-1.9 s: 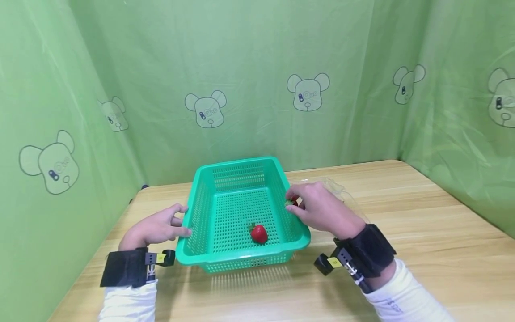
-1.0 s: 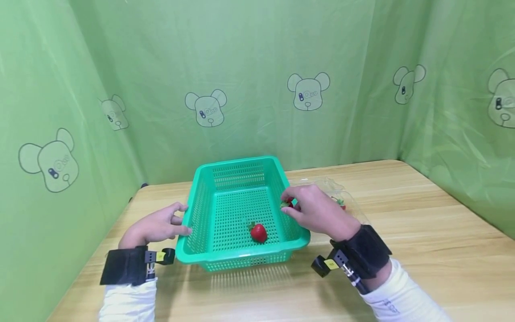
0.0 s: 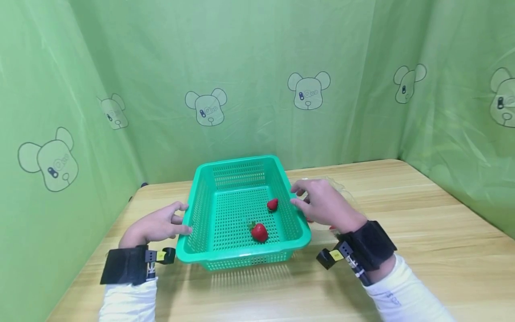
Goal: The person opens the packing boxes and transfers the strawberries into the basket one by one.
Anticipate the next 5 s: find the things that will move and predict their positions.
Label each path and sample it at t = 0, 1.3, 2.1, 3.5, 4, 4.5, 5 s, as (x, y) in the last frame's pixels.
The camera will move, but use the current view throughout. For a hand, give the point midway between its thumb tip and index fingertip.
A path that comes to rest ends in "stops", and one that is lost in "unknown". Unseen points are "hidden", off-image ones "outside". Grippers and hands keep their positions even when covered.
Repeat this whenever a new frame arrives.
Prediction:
small red strawberry: hidden (318, 217) (318, 211) (316, 203) (313, 201) (311, 199) (309, 198)
right hand: (303, 197) (325, 205) (326, 213) (323, 204) (320, 201) (317, 199) (316, 198)

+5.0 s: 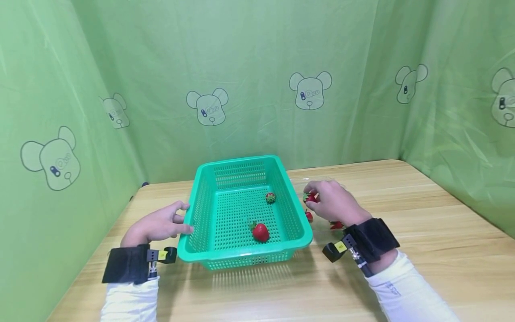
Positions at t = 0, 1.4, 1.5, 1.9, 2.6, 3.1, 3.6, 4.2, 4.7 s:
small red strawberry: (311, 198) (307, 196) (306, 196) (303, 197) (297, 200) (293, 201) (289, 203) (266, 240) (266, 240)
right hand: (317, 198) (312, 195) (312, 195) (309, 196) (302, 199) (299, 201) (295, 203) (300, 197) (316, 194)

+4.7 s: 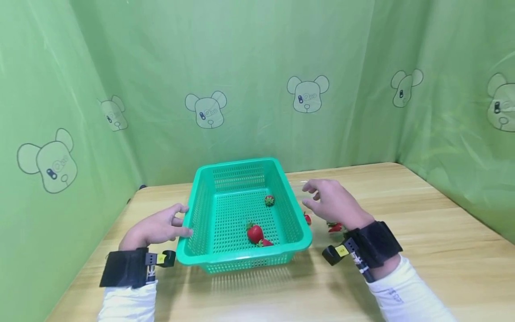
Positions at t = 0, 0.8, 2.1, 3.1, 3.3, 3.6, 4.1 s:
right hand: (315, 196) (335, 214) (335, 222) (331, 217) (331, 215) (328, 212) (326, 209)

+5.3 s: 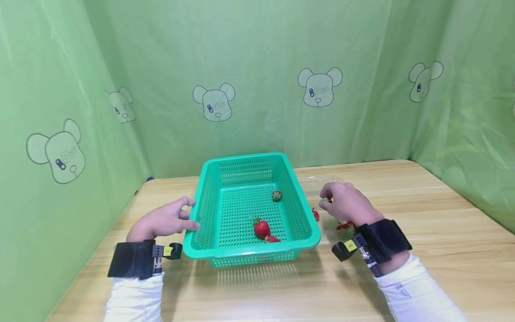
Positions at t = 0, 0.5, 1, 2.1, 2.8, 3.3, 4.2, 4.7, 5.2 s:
small red strawberry: (327, 199) (325, 197) (321, 194) (317, 192) (313, 192) (311, 194) (306, 195) (304, 197) (302, 199)
right hand: (332, 201) (330, 199) (327, 195) (323, 192) (319, 193) (316, 194) (312, 195) (309, 197) (306, 200)

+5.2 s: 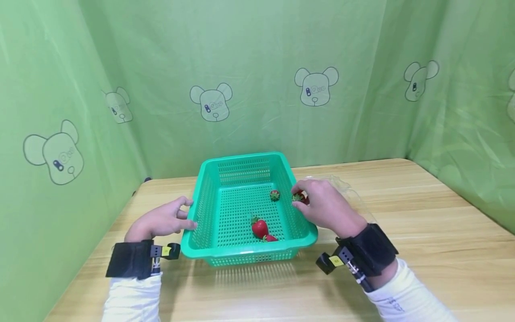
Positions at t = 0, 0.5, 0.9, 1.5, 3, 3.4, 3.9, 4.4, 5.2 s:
small red strawberry: (299, 198) (296, 200) (291, 202) (273, 214) stops
right hand: (304, 199) (300, 200) (296, 203) (301, 198) (321, 203) (322, 210) (325, 216) (324, 215) (323, 208)

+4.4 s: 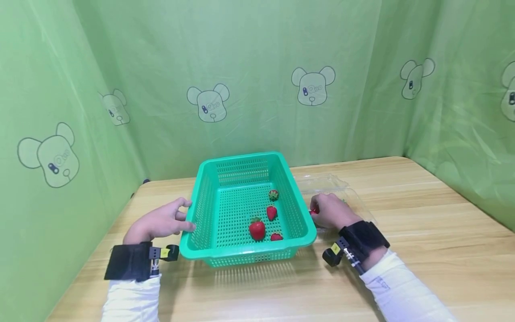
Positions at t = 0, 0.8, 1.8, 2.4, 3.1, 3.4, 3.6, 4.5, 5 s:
small red strawberry with long stem: (315, 210) (313, 205) (312, 193) (313, 192) (314, 186) (311, 186) (308, 187) (297, 192) (277, 223)
right hand: (323, 214) (321, 207) (319, 195) (321, 192) (322, 188) (319, 187) (316, 188) (305, 194) (304, 193)

